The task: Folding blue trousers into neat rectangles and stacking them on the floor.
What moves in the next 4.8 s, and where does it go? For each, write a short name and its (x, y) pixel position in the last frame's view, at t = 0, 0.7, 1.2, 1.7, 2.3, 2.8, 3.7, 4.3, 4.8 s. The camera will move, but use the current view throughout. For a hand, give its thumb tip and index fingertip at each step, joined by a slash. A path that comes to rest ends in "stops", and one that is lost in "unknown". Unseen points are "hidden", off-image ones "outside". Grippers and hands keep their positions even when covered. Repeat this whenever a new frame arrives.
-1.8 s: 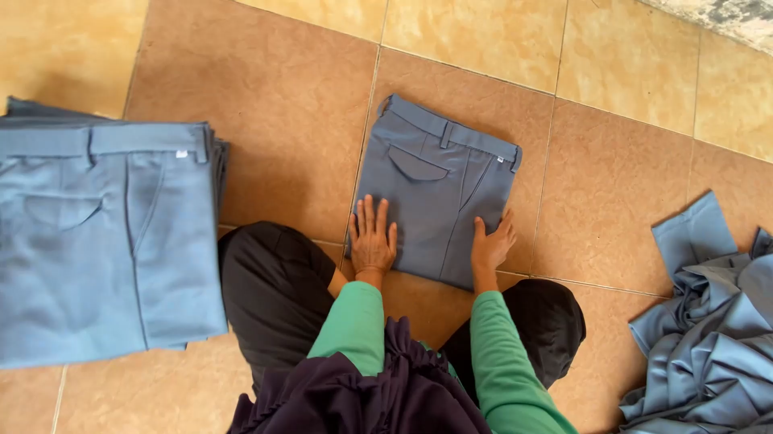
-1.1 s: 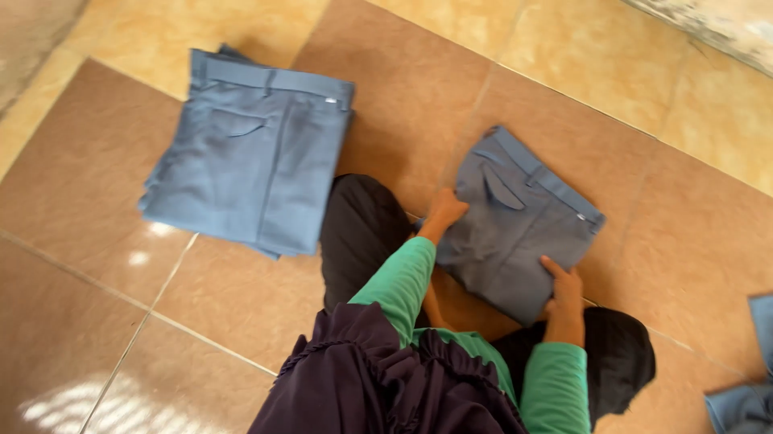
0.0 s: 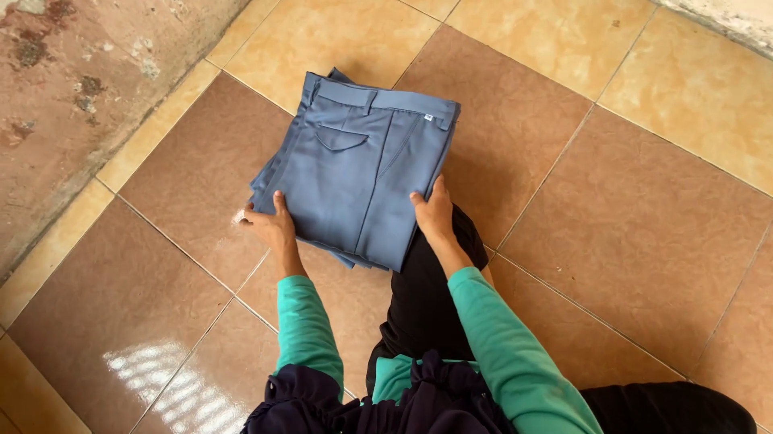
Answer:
blue trousers: (356, 172) (356, 160) (409, 157) stops
left hand: (278, 190)/(252, 203) (271, 171)/(259, 180) (442, 85)/(425, 52) unknown
right hand: (411, 194)/(441, 176) (402, 198)/(428, 177) (471, 205)/(471, 186) outside outside outside outside outside (686, 280)/(701, 280)

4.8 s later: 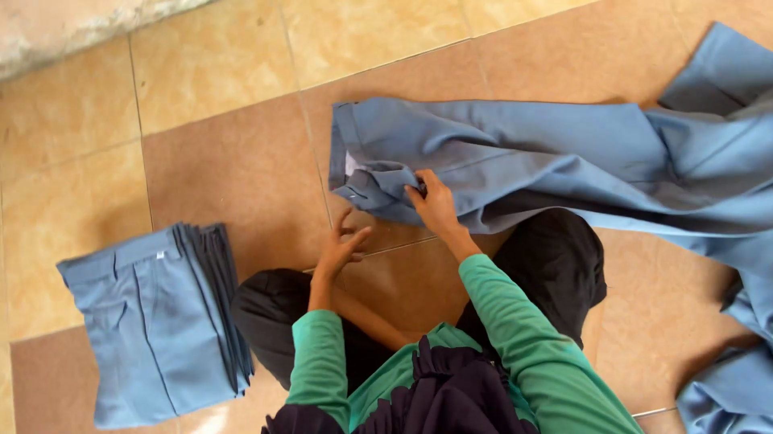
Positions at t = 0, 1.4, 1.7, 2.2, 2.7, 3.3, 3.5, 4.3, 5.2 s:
blue trousers: (531, 163) (393, 159) (347, 159) (347, 142) (394, 136) (416, 126) (418, 129) (415, 156) (452, 140)
left hand: (368, 229)/(347, 210) (227, 187)/(204, 202) (146, 179)/(123, 187) (384, 166)/(382, 147) (414, 187)/(407, 162) (412, 185)/(417, 161) (413, 172)/(418, 164) (440, 217)/(454, 188) (469, 198)/(478, 185)
right hand: (410, 185)/(418, 176) (384, 207)/(381, 189) (371, 209)/(367, 192) (535, 126)/(536, 120) (609, 96)/(621, 94) (619, 125)/(643, 126) (645, 67)/(652, 72) (611, 129)/(637, 130) (669, 146)/(696, 121)

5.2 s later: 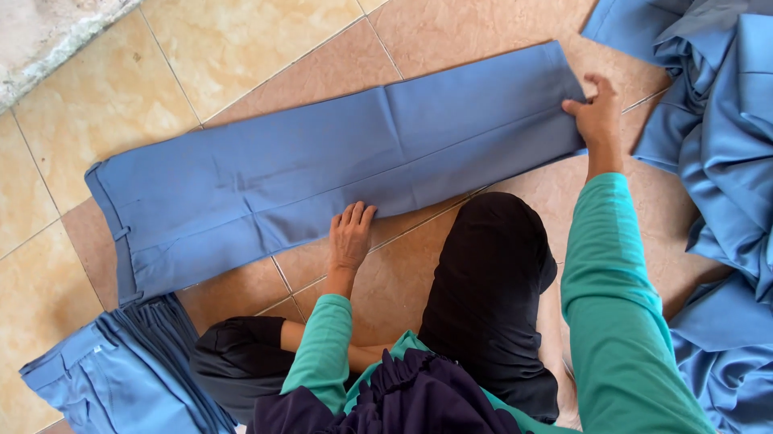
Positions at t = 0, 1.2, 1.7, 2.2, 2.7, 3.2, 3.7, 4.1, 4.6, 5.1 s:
blue trousers: (332, 169) (354, 169) (350, 159) (327, 181) (234, 236) (260, 225) (258, 217) (251, 221) (277, 228) (294, 265)
left hand: (369, 221)/(373, 207) (388, 101)/(385, 99) (405, 123)/(405, 103) (424, 225)/(410, 199) (427, 277)/(423, 259) (219, 276)/(199, 289) (184, 269)/(157, 283) (301, 242)/(279, 228) (360, 255)/(344, 226) (422, 284)/(419, 275)
right hand: (566, 109)/(587, 77) (576, 100)/(593, 89) (584, 91)/(597, 82) (582, 85)/(572, 65) (281, 170)/(290, 141) (417, 178)/(428, 160) (426, 205)/(447, 175) (419, 202)/(440, 189) (458, 209)/(460, 194) (256, 263)/(260, 230)

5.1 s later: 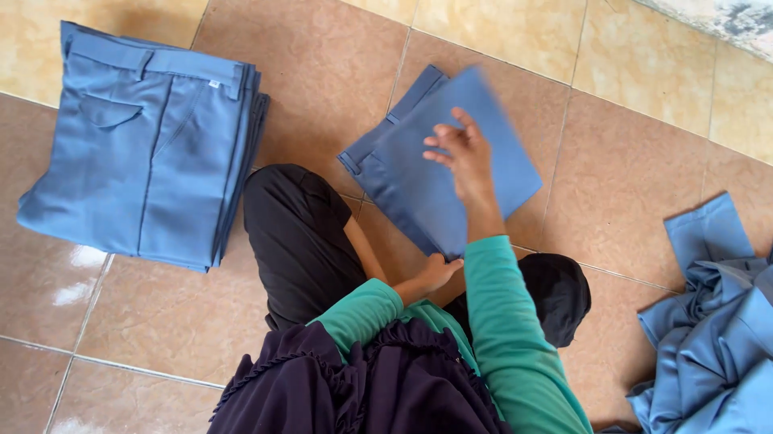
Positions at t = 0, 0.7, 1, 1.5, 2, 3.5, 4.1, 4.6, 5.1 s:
blue trousers: (441, 163) (433, 156) (430, 167) (415, 132) (441, 144) (442, 149) (444, 149) (445, 131) (450, 138)
left hand: (464, 261)/(452, 257) (355, 156)/(335, 138) (378, 174)/(368, 177) (473, 80)/(454, 57) (364, 150)/(358, 140) (368, 162)/(363, 153) (380, 141)/(375, 127) (431, 162)/(431, 136) (431, 141)/(428, 116)
right hand: (450, 132)/(461, 115) (414, 234)/(435, 203) (420, 251)/(440, 201) (464, 225)/(458, 210) (484, 211)/(492, 203) (504, 176)/(514, 161) (506, 182)/(513, 168) (461, 157)/(485, 142) (498, 156)/(515, 148)

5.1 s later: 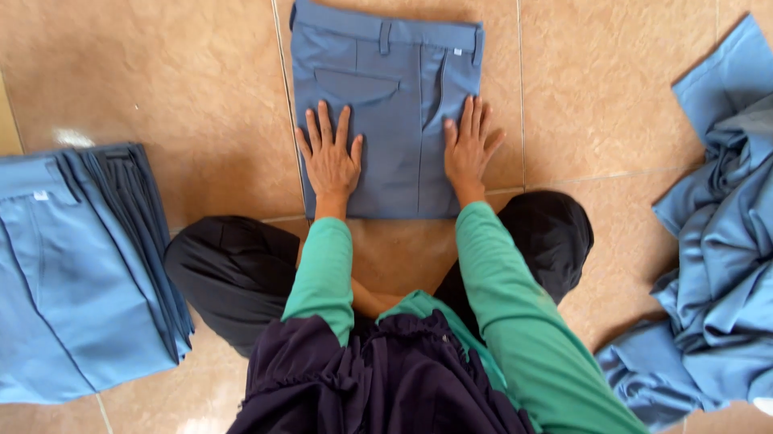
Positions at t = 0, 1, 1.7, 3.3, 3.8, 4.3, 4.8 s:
blue trousers: (386, 115) (398, 136) (412, 186) outside stops
blue trousers: hidden hidden hidden hidden outside (748, 376) outside
left hand: (361, 135)/(345, 105) (335, 148)/(297, 140) (349, 192)/(336, 193) (47, 191)/(9, 164) (344, 159)/(346, 143) (616, 300)/(620, 294) (672, 293)/(693, 285)
right hand: (449, 119)/(470, 97) (462, 166)/(482, 156) (460, 221)/(474, 201) (58, 387)/(51, 367) (591, 261)/(601, 250) (698, 367)/(716, 410) (633, 311)/(662, 298)

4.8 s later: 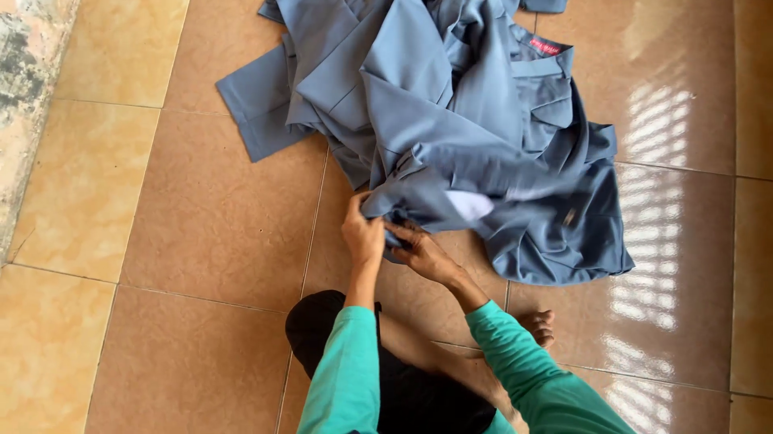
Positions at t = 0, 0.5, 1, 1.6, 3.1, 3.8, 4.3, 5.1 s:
blue trousers: (465, 181) (331, 230) (312, 264) (140, 366) outside outside outside outside
left hand: (380, 211)/(372, 194) (241, 311)/(223, 293) (201, 307)/(190, 293) (74, 372)/(57, 365) outside outside outside outside
right hand: (391, 254)/(379, 227) (432, 182)/(458, 144) (351, 189)/(362, 163) (207, 220)/(185, 200) outside outside (178, 370)/(146, 395) (265, 420)/(231, 415)

